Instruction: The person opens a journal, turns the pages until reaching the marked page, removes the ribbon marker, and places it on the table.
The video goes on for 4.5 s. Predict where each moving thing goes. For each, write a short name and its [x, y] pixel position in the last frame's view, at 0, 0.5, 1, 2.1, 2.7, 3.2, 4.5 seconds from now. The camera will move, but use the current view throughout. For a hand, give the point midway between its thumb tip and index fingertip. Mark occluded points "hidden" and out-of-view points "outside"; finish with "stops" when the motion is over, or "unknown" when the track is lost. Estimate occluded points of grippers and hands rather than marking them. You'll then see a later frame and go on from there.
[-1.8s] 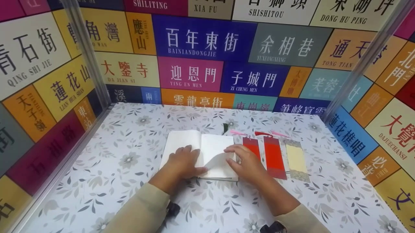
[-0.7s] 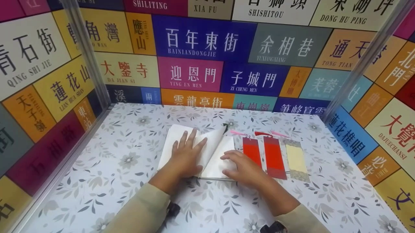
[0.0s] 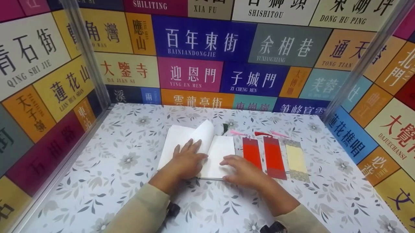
left hand: [209, 156] [208, 155] [205, 153] [202, 155] [209, 156] [209, 159] [206, 147]
right hand: [225, 168] [226, 171] [227, 172] [231, 172] [230, 162] [230, 155] [230, 152]

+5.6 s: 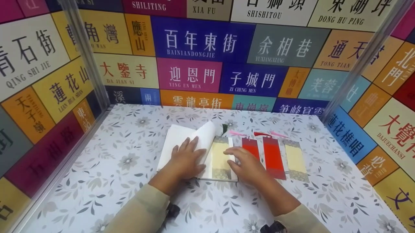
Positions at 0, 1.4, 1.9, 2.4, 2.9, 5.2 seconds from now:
cream bookmark with green tassel: [220, 157] [221, 158] [225, 158] [228, 158] [232, 158] hidden
left hand: [209, 154] [204, 154] [202, 155] stops
right hand: [229, 155] [219, 151] [222, 153] [229, 149] [240, 140] unknown

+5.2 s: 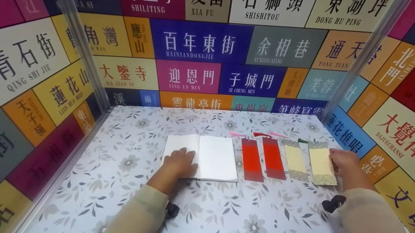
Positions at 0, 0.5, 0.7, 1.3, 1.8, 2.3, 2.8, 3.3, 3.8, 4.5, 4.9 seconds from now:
black journal with white pages: [200, 157] [199, 157] [199, 157] [199, 157] [199, 156] [200, 156] [200, 155] [201, 155] [207, 155] [212, 155] [211, 155]
left hand: [200, 155] [198, 153] [193, 151] [184, 148] [183, 146] [184, 142] [186, 137] [190, 135] [197, 137] [214, 139] [217, 137]

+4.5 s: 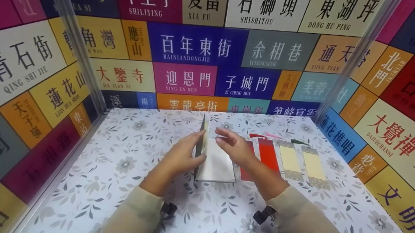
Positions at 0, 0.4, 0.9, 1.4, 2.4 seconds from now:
left hand: [211, 139] [214, 138] [214, 139] [210, 143] [215, 166]
right hand: [220, 131] [212, 133] [213, 136] [226, 141] [224, 165]

